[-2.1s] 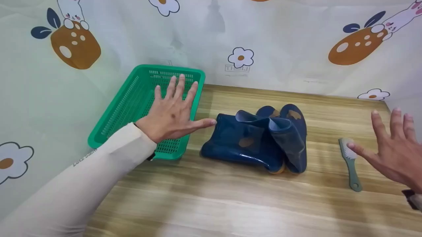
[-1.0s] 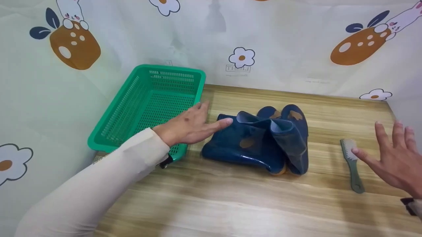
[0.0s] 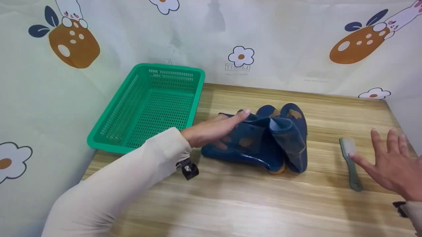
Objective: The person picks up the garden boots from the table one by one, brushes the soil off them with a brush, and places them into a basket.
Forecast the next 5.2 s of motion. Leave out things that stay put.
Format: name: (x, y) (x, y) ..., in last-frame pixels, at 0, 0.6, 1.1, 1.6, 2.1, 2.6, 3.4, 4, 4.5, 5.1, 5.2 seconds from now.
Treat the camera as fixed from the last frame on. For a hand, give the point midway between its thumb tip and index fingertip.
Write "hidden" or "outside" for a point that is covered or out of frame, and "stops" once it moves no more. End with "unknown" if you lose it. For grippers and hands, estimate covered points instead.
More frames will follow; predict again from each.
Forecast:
dark blue rubber boot: (288, 136) (288, 136) (288, 136) (288, 136) (288, 137) (288, 137) (283, 137) (282, 137) (279, 136) (275, 134) (275, 133)
pale green scrub brush: (351, 162) (351, 162) (351, 162) (351, 162) (351, 162) (351, 160) (350, 157) (355, 153) (358, 143) (363, 134) (363, 133)
left hand: (244, 119) (254, 120) (260, 116) (265, 116) (270, 116) (272, 125) (261, 123) (260, 124) (256, 119) (249, 117) (247, 117)
right hand: (362, 144) (358, 148) (359, 155) (359, 165) (354, 171) (350, 178) (357, 178) (364, 166) (365, 160) (369, 150) (371, 150)

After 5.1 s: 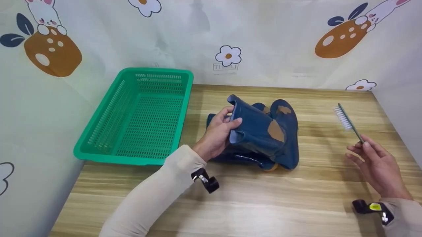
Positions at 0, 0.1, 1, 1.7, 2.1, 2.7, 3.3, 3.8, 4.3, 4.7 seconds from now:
pale green scrub brush: (351, 126) (351, 126) (336, 129) (322, 125) (302, 128) (290, 131) (291, 136) (292, 136) (293, 139) (298, 135)
left hand: (239, 117) (238, 116) (236, 117) (236, 119) (235, 118) (235, 119) (233, 120) (232, 121) stops
right hand: (359, 142) (360, 141) (347, 138) (334, 131) (315, 132) (303, 133) (304, 137) (304, 139) (305, 139) (309, 137)

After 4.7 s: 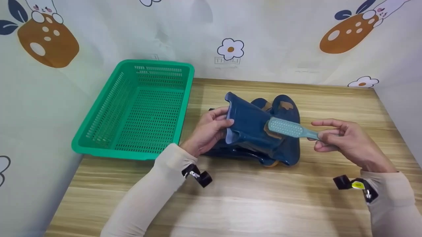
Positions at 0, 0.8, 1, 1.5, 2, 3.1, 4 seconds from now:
right hand: (312, 134) (310, 135) (313, 132) (311, 132) (314, 130) (320, 125) (323, 124)

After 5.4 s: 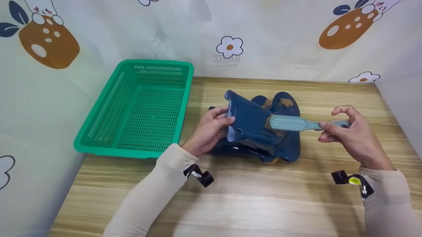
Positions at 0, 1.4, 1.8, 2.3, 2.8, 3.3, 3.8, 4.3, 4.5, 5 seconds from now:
pale green scrub brush: (307, 124) (312, 127) (312, 131) (313, 131) (313, 130) (313, 132) (308, 128) (304, 127) (305, 121) (305, 119)

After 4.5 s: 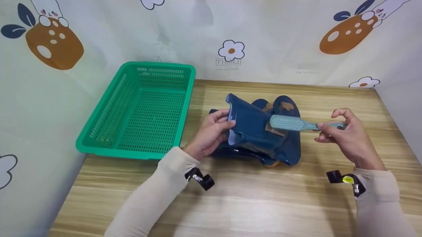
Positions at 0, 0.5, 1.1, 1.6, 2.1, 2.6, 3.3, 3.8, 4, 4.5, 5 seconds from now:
pale green scrub brush: (305, 124) (305, 123) (307, 122) (306, 123) (307, 123) (303, 124) (304, 124) (304, 123) (310, 120) (312, 122) (316, 122)
right hand: (322, 123) (323, 122) (323, 122) (322, 122) (323, 123) (320, 123) (321, 123) (321, 123) (328, 120) (329, 123) (331, 124)

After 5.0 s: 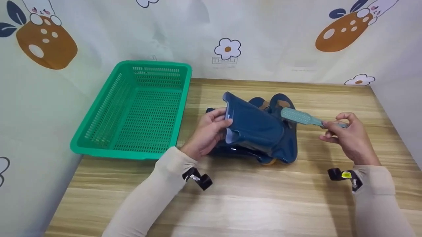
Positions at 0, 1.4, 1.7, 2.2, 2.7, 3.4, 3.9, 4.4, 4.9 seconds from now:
pale green scrub brush: (313, 120) (332, 126) (316, 124) (317, 120) (303, 108) (305, 104) (304, 107) (305, 102) (298, 102)
right hand: (328, 122) (347, 127) (333, 126) (333, 121) (318, 108) (320, 104) (320, 106) (318, 105) (311, 103)

